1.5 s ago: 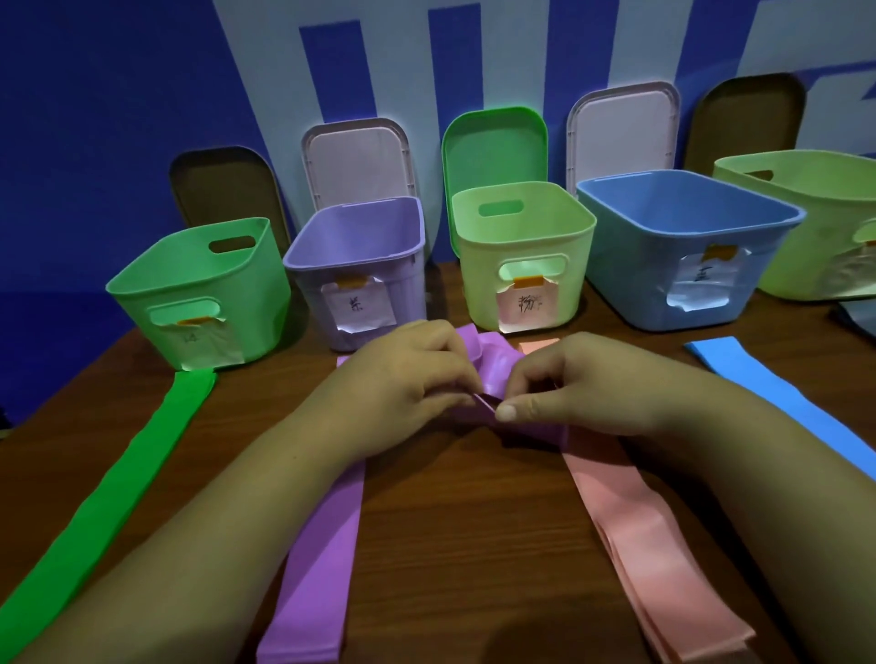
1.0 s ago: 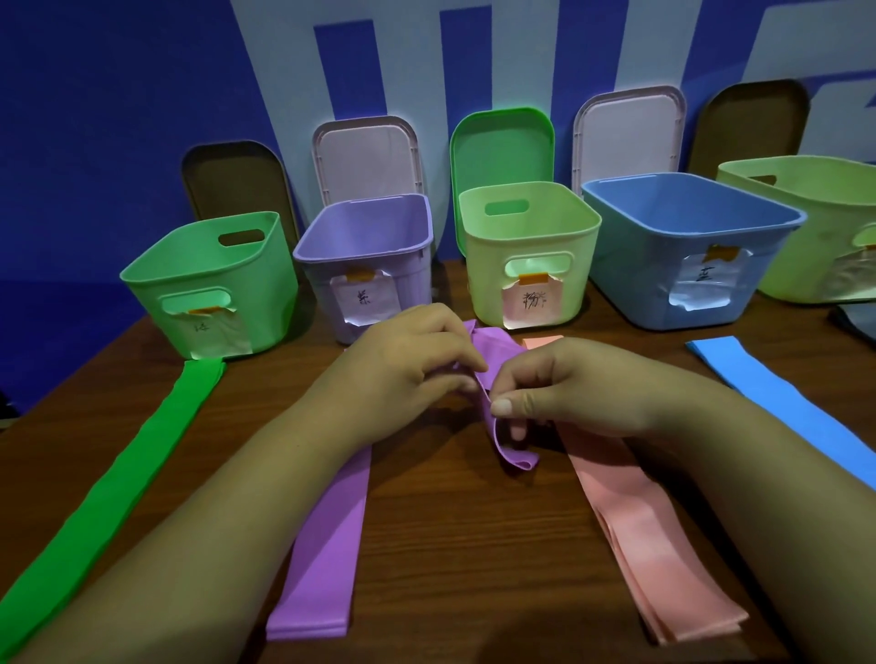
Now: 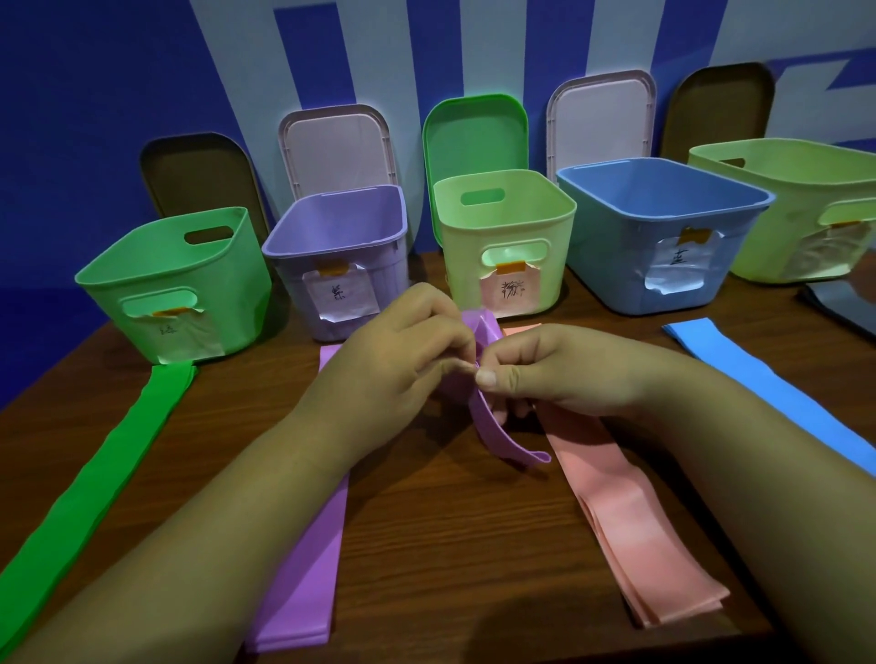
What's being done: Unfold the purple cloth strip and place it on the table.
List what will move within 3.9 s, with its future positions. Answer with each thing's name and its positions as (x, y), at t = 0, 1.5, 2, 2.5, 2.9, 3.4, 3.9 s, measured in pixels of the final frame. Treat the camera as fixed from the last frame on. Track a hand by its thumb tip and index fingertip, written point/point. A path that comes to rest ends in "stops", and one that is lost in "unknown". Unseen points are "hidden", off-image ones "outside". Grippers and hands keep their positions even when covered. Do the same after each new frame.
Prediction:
purple cloth strip: (479, 390) (457, 326) (449, 356) (499, 335) (486, 334) (463, 383) (454, 237)
left hand: (458, 355)/(463, 354) (386, 312)/(388, 289) (396, 341)/(399, 322) (532, 438)/(558, 387) (533, 418)/(513, 396) (462, 364)/(478, 352) (436, 54)/(444, 39)
right hand: (475, 373)/(486, 405) (573, 301)/(572, 338) (568, 301)/(563, 311) (523, 312)/(512, 334) (513, 306)/(501, 333) (529, 320)/(519, 347) (524, 272)/(491, 286)

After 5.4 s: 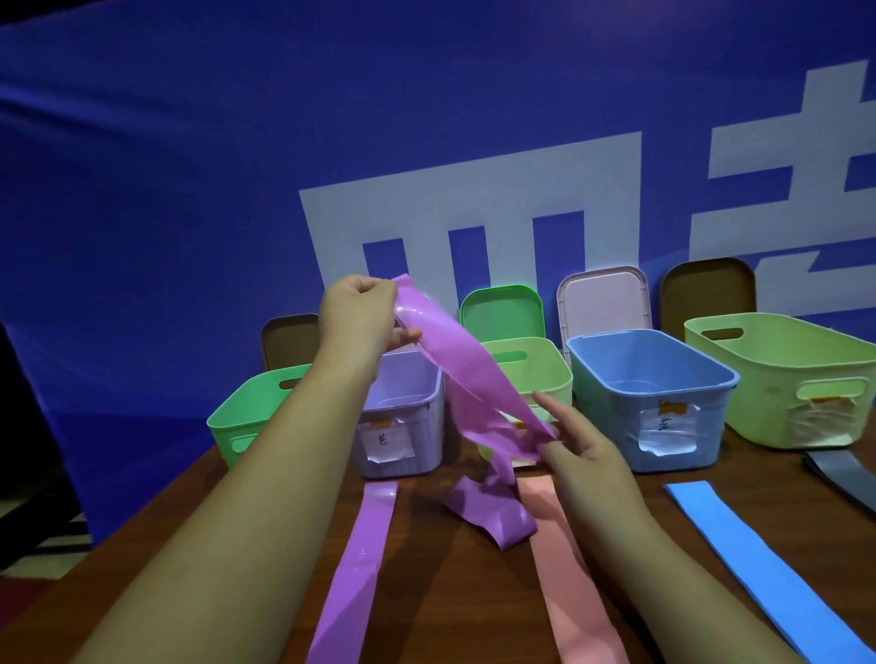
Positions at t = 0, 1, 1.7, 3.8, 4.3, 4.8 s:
purple cloth strip: (472, 372) (461, 363) (473, 337) (380, 586) (380, 587) (349, 603)
left hand: (384, 302)/(396, 297) (388, 292)/(405, 276) (407, 246)/(426, 229) unknown
right hand: (544, 448)/(527, 397) (522, 440)/(515, 439) (522, 434)/(503, 425) (379, 475)/(383, 482) stops

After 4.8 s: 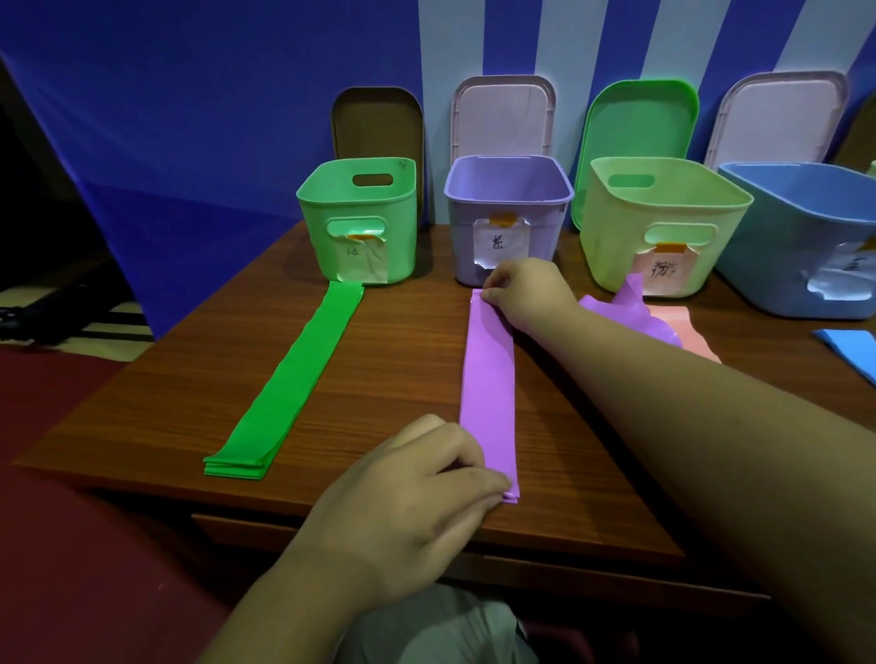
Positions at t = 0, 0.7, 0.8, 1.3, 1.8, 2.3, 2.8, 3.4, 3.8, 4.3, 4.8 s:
purple cloth strip: (490, 389) (512, 384) stops
purple cloth strip: (631, 312) (631, 312) (637, 323) (622, 323) (644, 311) (651, 322) (645, 320) (627, 321) (617, 318) (618, 323) (622, 314)
left hand: (489, 483)/(502, 472) (590, 333)/(589, 338) (598, 315)/(597, 315) (590, 312)/(599, 283) (609, 301)/(627, 278) (631, 308)/(618, 294) (621, 326)/(629, 308) (615, 309)/(595, 302) (607, 307)/(564, 299) (591, 290)/(567, 294) (589, 267)/(545, 295)
right hand: (488, 285)/(489, 288) (641, 270)/(634, 282) (658, 280)/(647, 289) (629, 304)/(632, 307) (630, 313)/(627, 286) (638, 310)/(640, 299) (681, 310)/(684, 309) (637, 349)/(656, 346) (643, 335)/(669, 351) (656, 319)/(675, 339) (663, 297)/(649, 318)

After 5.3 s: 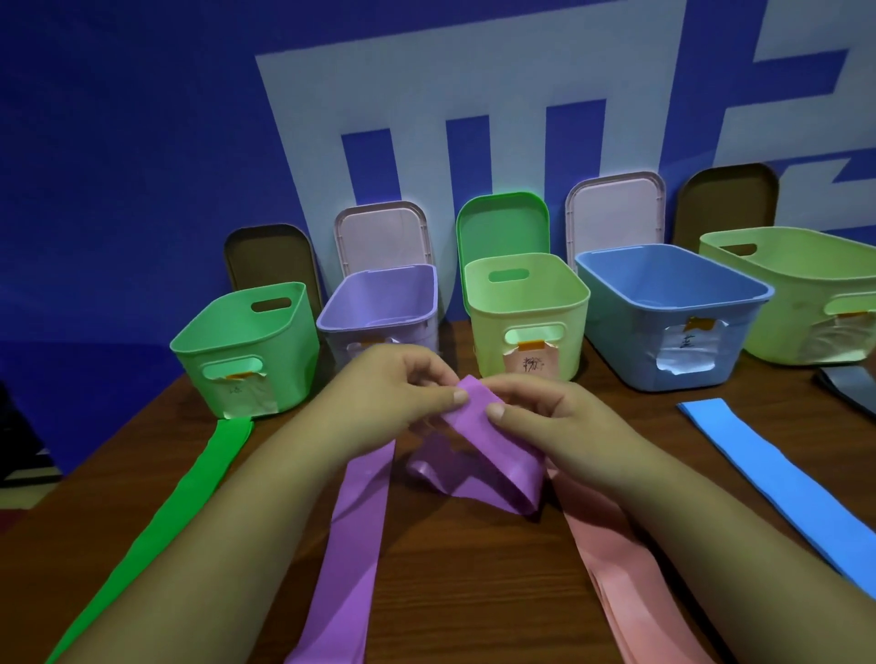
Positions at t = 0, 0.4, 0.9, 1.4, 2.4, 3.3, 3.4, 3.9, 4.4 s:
purple cloth strip: (486, 452) (451, 343) (480, 308) (462, 303) (411, 353) (357, 522) (356, 519) (361, 521) (362, 522)
left hand: (466, 393)/(459, 391) (459, 218)/(467, 217) (441, 143)/(448, 145) (409, 127)/(417, 129) (251, 281)/(288, 276) outside/(326, 634) outside/(331, 633) outside/(338, 632) outside/(341, 638)
right hand: (496, 410)/(469, 393) (502, 397)/(501, 361) (499, 413)/(484, 411) (492, 425)/(483, 425) (520, 382)/(511, 386) (373, 392)/(372, 379) (365, 391)/(367, 378) (360, 402)/(369, 391) (366, 402)/(376, 392)

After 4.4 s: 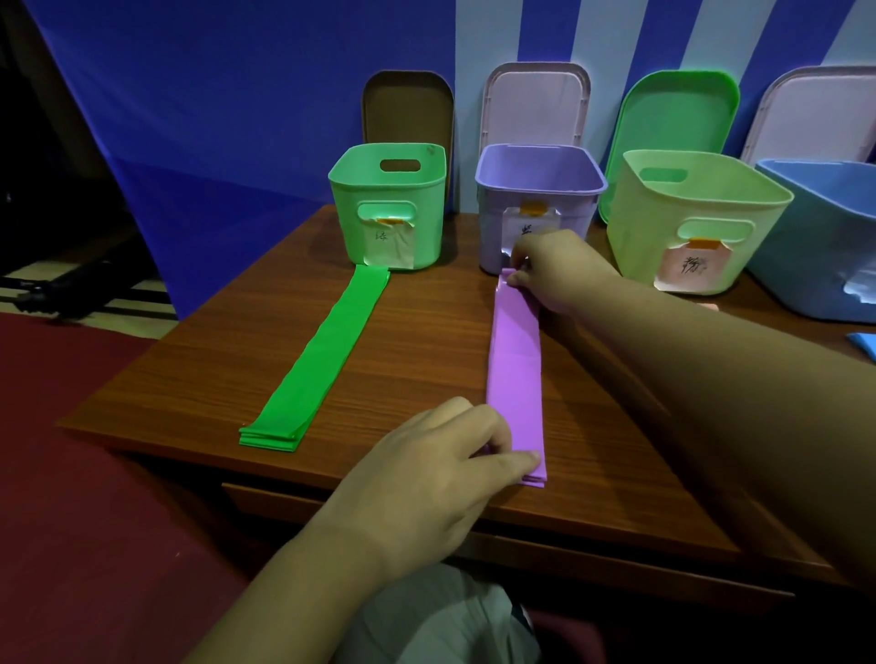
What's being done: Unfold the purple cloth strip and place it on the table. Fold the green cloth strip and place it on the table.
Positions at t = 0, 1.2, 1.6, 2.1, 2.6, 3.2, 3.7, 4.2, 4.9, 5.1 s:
stack of green cloth strips: (323, 355) (329, 364) (323, 366) (313, 361) (306, 374) (304, 371) (334, 322) (330, 317) (336, 318) (342, 305)
left hand: (487, 469)/(528, 447) (363, 271)/(356, 270) (358, 283)/(352, 265) (338, 291)/(352, 262) (324, 303)/(351, 283) (337, 304)/(349, 293) (345, 297)/(357, 268) (327, 301)/(356, 283) (347, 284)/(358, 282) (348, 273)/(358, 270)
right hand: (510, 273)/(519, 266) (381, 274)/(400, 296) (374, 277)/(391, 274) (363, 277)/(359, 274) (344, 317)/(349, 314) (359, 298)/(367, 304) (365, 277)/(378, 260) (360, 309)/(352, 289) (417, 286)/(398, 291) (504, 269)/(489, 272)

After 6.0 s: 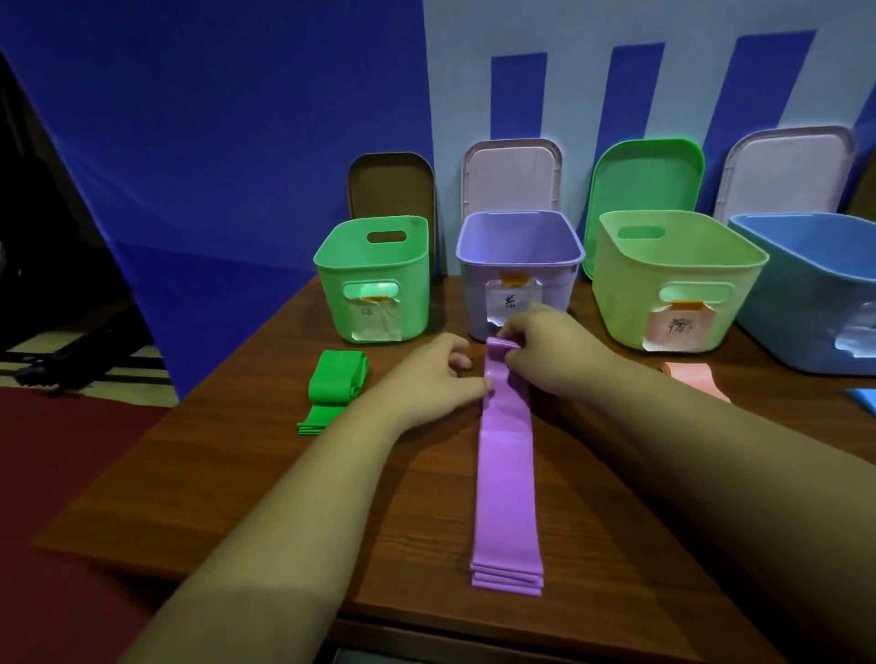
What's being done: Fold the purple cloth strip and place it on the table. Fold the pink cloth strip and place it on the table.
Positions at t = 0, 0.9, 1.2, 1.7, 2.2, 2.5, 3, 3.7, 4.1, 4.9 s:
stack of purple cloth strips: (506, 459) (504, 506) (504, 507) (501, 505) (505, 486) (511, 438) (510, 423) (515, 444) (514, 375) (538, 397)
left hand: (493, 383)/(471, 346) (483, 407)/(488, 394) (482, 404)/(487, 395) (467, 396)/(495, 392) (492, 426)/(496, 380) (498, 402)/(502, 378) (499, 402)/(496, 377) (495, 406)/(502, 389) (492, 353)/(493, 346) (552, 324)/(567, 321)
right hand: (512, 353)/(501, 341) (502, 447)/(476, 426) (510, 436)/(488, 419) (524, 462)/(483, 442) (505, 413)/(516, 411) (518, 375)/(529, 361) (527, 407)/(520, 382) (536, 508)/(531, 474) (534, 425)/(522, 382) (670, 363)/(662, 367)

